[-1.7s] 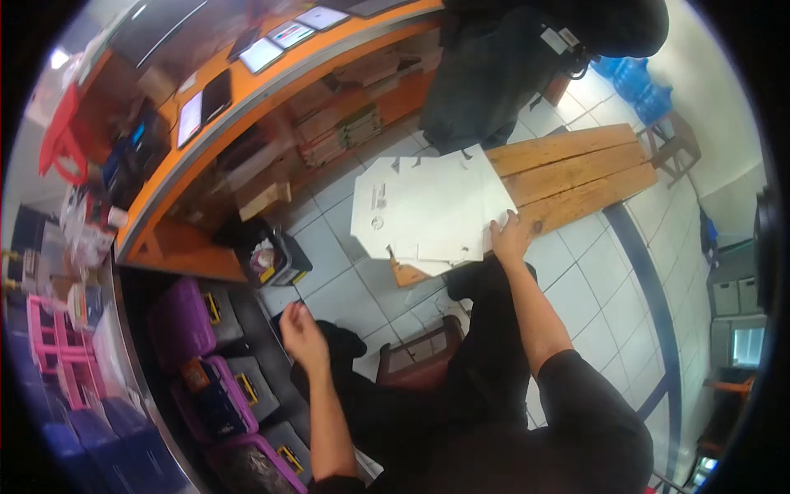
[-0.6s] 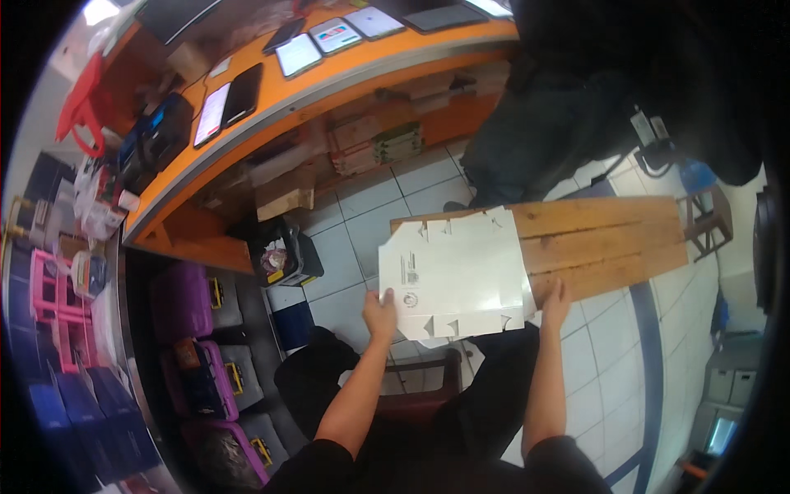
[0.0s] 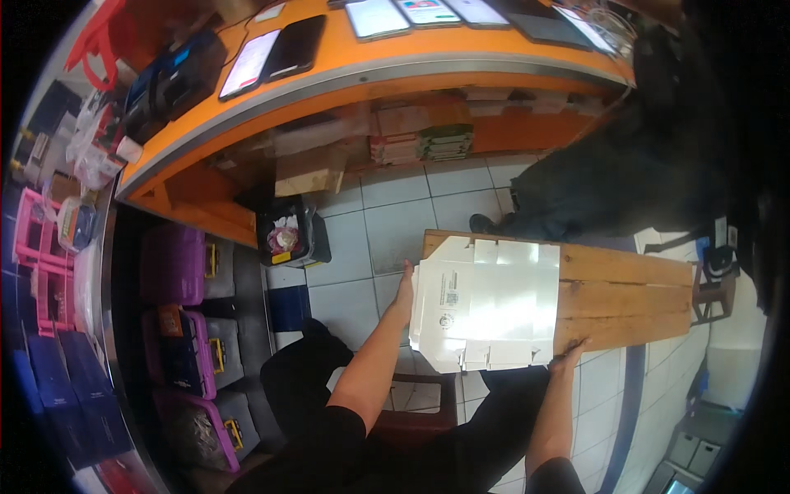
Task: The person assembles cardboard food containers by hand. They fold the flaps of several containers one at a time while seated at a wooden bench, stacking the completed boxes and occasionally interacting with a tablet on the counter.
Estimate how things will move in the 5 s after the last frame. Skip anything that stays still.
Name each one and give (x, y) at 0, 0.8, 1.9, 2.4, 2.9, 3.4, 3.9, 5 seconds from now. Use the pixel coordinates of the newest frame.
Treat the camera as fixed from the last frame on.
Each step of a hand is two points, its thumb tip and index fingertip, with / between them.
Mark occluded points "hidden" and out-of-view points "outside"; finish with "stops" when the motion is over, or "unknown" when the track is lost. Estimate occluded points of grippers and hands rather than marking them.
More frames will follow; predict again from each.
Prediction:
wooden bench: (580, 294) (514, 320) (502, 358) stops
stack of flat white cardboard box blanks: (485, 304) (393, 351) (386, 419) (392, 378) (376, 366) (389, 363) stops
blue and orange cardboard food box: hidden hidden hidden hidden hidden (385, 350) (377, 386) (406, 425)
left hand: (409, 261)/(441, 271) (304, 317)/(342, 316) (309, 382)/(303, 371) (324, 372)/(319, 358) (319, 338)/(311, 326) (383, 418)/(384, 413) (370, 399)/(364, 382) (407, 478)/(408, 457)
right hand: (592, 340)/(575, 331) (521, 362)/(493, 352) (479, 375)/(488, 358) (471, 366)/(479, 350) (412, 405)/(414, 376) (416, 392)/(418, 383) (416, 413)/(413, 406) (462, 419)/(443, 405)

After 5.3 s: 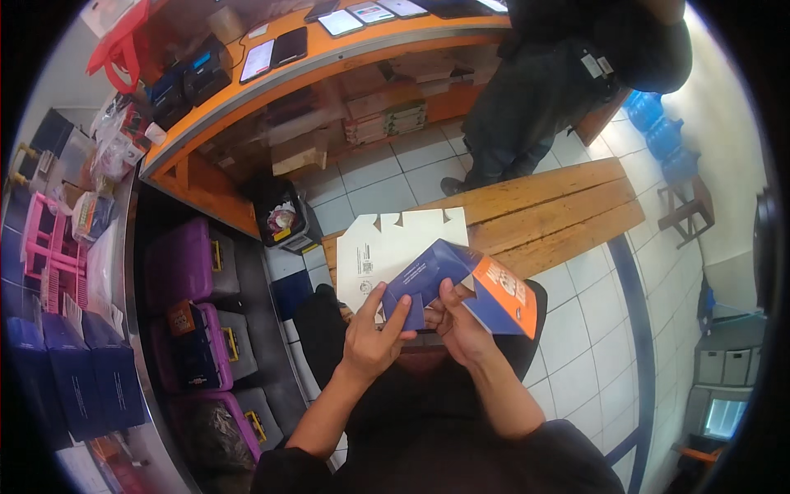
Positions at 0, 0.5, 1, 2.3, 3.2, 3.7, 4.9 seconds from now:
blue and orange cardboard food box: (454, 287) (439, 287) (448, 304) (428, 291) (431, 275) (402, 268) (537, 224)
left hand: (419, 332)/(409, 300) (407, 326)/(385, 296) (425, 363)/(400, 283) (398, 335)/(391, 332) (414, 331)/(408, 327) (412, 331)/(407, 327) (399, 323)/(396, 317)
right hand: (447, 283)/(429, 286) (414, 303)/(404, 295) (452, 291)/(434, 280) (422, 334)/(429, 330) (457, 316)/(458, 315) (439, 311)/(464, 275) (429, 324)/(424, 296)

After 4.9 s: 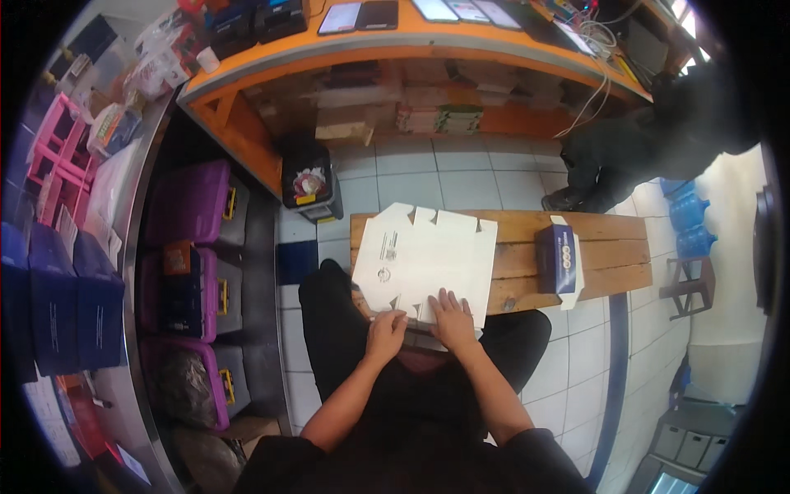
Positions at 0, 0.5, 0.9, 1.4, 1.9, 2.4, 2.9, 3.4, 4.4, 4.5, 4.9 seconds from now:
blue and orange cardboard food box: (559, 259) (559, 259) (559, 259) (542, 252) (535, 262) (551, 262) stops
blue and orange cardboard food box: hidden hidden hidden hidden hidden hidden (422, 264) (424, 264) (438, 270) (450, 270) (461, 282)
left hand: (403, 319)/(401, 313) (408, 326)/(405, 323) (406, 328)/(403, 326) (412, 331)/(408, 329) (413, 332)/(409, 329) (414, 331)/(411, 328) (415, 332)/(411, 329) (415, 335)/(412, 332) (425, 297)/(423, 282) (431, 301)/(431, 287) (428, 313)/(437, 299)
right hand: (430, 327)/(432, 298) (429, 323)/(429, 304) (456, 287)/(471, 270) (532, 291)/(530, 286) (539, 298)/(536, 282) (518, 282)/(522, 281) (435, 328)/(437, 302) (437, 319)/(437, 305) (448, 310)/(441, 300) (447, 310)/(440, 300) (442, 318)/(438, 307)

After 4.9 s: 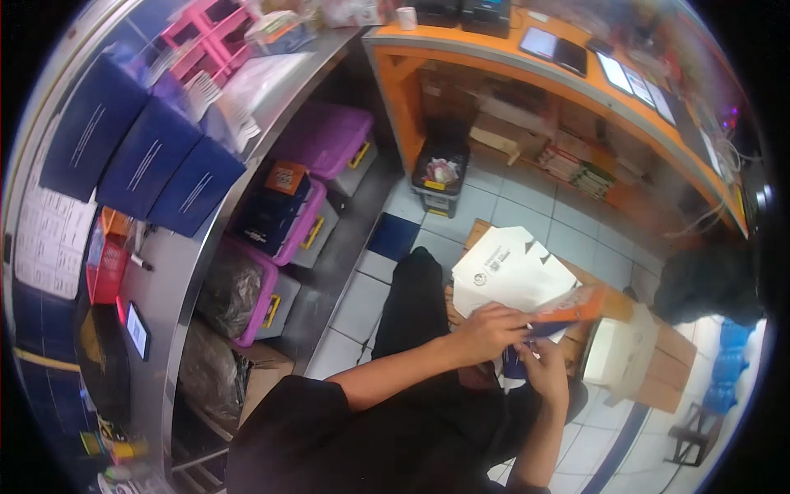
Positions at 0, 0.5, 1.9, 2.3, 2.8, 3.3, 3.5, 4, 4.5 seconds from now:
blue and orange cardboard food box: (549, 324) (554, 329) (528, 350) (533, 333) (532, 342) (530, 342) (551, 329) (603, 325) (623, 355)
left hand: (516, 336)/(530, 328) (523, 371)/(544, 342) (469, 353)/(480, 323) (482, 355)/(478, 349) (477, 366)/(477, 357) (477, 336)/(471, 332) (498, 364)/(494, 359) (502, 385)/(516, 366) (493, 375)/(507, 359)
right hand: (521, 347)/(522, 336) (585, 334)/(571, 313) (487, 393)/(484, 385) (503, 371)/(504, 375) (495, 375)/(497, 380) (528, 381)/(533, 379) (534, 377)/(536, 378) (559, 374)/(563, 363) (586, 379)/(589, 367)

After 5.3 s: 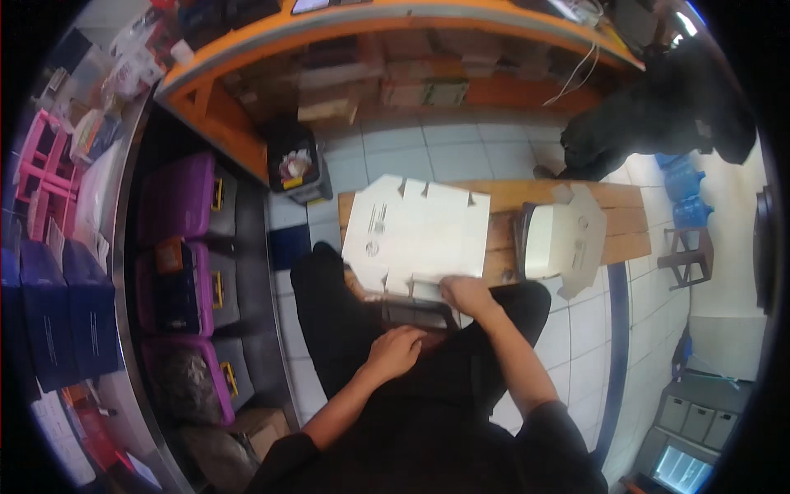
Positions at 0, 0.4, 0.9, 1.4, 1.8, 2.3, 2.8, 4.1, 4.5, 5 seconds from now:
blue and orange cardboard food box: (417, 237) (417, 239) (417, 245) (454, 243) (488, 255) (482, 280) (472, 275) (437, 288) (432, 285) (431, 273)
left hand: (417, 343)/(421, 335) (412, 337)/(417, 325) (390, 296)/(385, 278) (414, 276)/(417, 265) (431, 318)/(432, 292) (425, 303)/(420, 275) (430, 347)/(397, 256) (390, 343)/(404, 320) (368, 319)/(367, 311) (393, 320)/(397, 316)
right hand: (442, 294)/(446, 289) (437, 299)/(440, 284) (436, 282)/(439, 278) (440, 283)/(439, 276) (453, 261)/(449, 259) (440, 280)/(440, 264) (439, 288)/(427, 280) (431, 339)/(424, 336) (435, 318)/(438, 322) (426, 322)/(431, 320)

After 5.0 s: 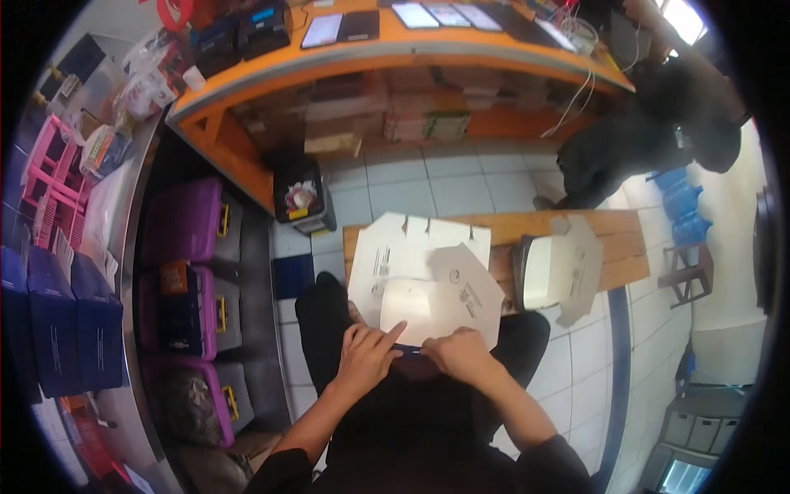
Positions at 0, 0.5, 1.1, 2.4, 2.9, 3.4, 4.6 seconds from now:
blue and orange cardboard food box: (434, 306) (450, 292) stops
left hand: (397, 351)/(401, 347) (365, 270)/(356, 258) (367, 278)/(353, 266) stops
right hand: (429, 353)/(433, 351) (445, 140)/(450, 135) (440, 40)/(444, 28) (435, 41)/(446, 25) (437, 41)/(441, 22) (418, 24)/(427, 11) (412, 23)/(443, 11)

